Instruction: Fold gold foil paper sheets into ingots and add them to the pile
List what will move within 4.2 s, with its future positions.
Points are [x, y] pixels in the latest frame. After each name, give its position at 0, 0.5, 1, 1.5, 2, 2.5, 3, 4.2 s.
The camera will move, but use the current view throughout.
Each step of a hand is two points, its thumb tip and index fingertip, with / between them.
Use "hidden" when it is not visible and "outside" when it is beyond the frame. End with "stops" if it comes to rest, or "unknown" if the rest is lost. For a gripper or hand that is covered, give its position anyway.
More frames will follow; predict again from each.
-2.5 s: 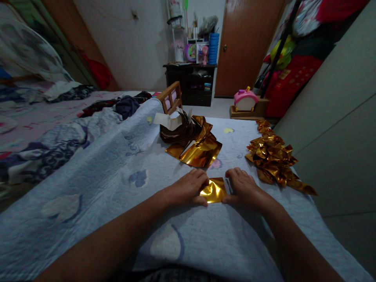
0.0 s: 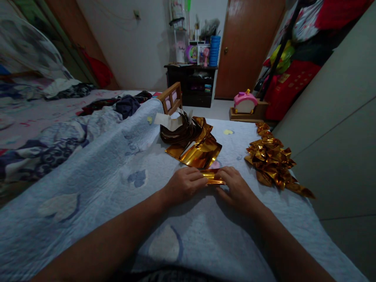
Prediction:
gold foil paper sheet with white backing: [211, 178] [211, 188] [210, 185] stops
left hand: [207, 184]/[207, 183] [206, 196]/[207, 197] [208, 191]/[205, 194] [206, 189]/[202, 192] [204, 189]/[201, 191] [205, 188]/[201, 191] [204, 188]/[201, 189] [210, 203]/[212, 198]
right hand: [219, 187]/[214, 183] [221, 192]/[216, 195] [217, 190]/[216, 196] [220, 187]/[220, 190] stops

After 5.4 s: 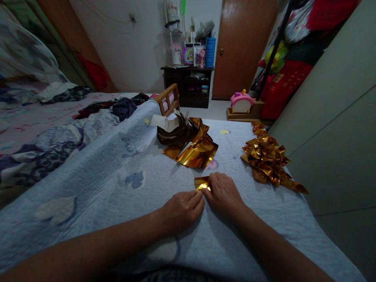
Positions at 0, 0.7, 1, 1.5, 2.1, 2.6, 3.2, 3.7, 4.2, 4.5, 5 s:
gold foil paper sheet with white backing: [205, 185] [207, 185] [211, 184] [209, 183] [207, 185] [205, 176] [209, 179] [210, 184] [210, 184] [210, 184] [201, 170]
left hand: [199, 206]/[203, 205] [200, 201]/[200, 204] [205, 195]/[204, 198] [208, 191]/[209, 189] [202, 183]/[205, 185] [200, 175]/[201, 175] [201, 182]/[205, 179] [203, 182]/[199, 170] [206, 181]/[202, 182] [206, 185]/[202, 183] [203, 181]/[204, 175]
right hand: [204, 187]/[209, 186] [221, 187]/[219, 176] [226, 184]/[222, 177] [215, 191]/[210, 187] [214, 180]/[213, 184] [215, 174]/[221, 171] [214, 178]/[214, 174] [214, 177]/[218, 176] [215, 178]/[219, 176] [215, 177]/[218, 174] [204, 190]/[202, 176]

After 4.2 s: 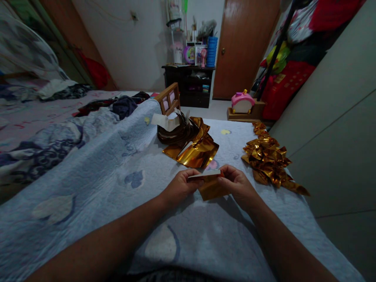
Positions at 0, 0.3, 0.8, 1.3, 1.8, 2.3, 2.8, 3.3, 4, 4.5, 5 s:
gold foil paper sheet with white backing: [210, 185] [211, 184] [201, 170] [203, 178] [209, 173] [207, 177] [209, 176] [210, 176] [206, 174] [206, 169] [206, 170]
left hand: [207, 182]/[202, 182] [206, 185]/[203, 183] [203, 181]/[205, 175] [209, 187]/[205, 183] [201, 180]/[197, 163] [200, 182]/[208, 174] [201, 179]/[202, 172] [204, 180]/[203, 173] [200, 179]/[201, 173] [200, 176]/[202, 179] [199, 177]/[202, 180]
right hand: [216, 178]/[219, 177] [216, 178]/[218, 175] [204, 190]/[203, 176] [207, 183]/[206, 181] [217, 176]/[213, 176] [219, 183]/[211, 178] [224, 184]/[213, 174] [222, 184]/[213, 174] [216, 183]/[208, 176] [216, 179]/[207, 177] [215, 177]/[213, 178]

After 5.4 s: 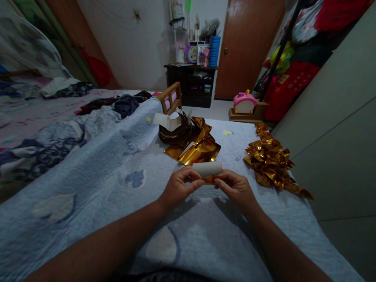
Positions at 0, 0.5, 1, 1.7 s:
right hand: [214, 180]/[215, 183] [214, 180]/[223, 169] [212, 181]/[208, 177] [210, 182]/[211, 182]

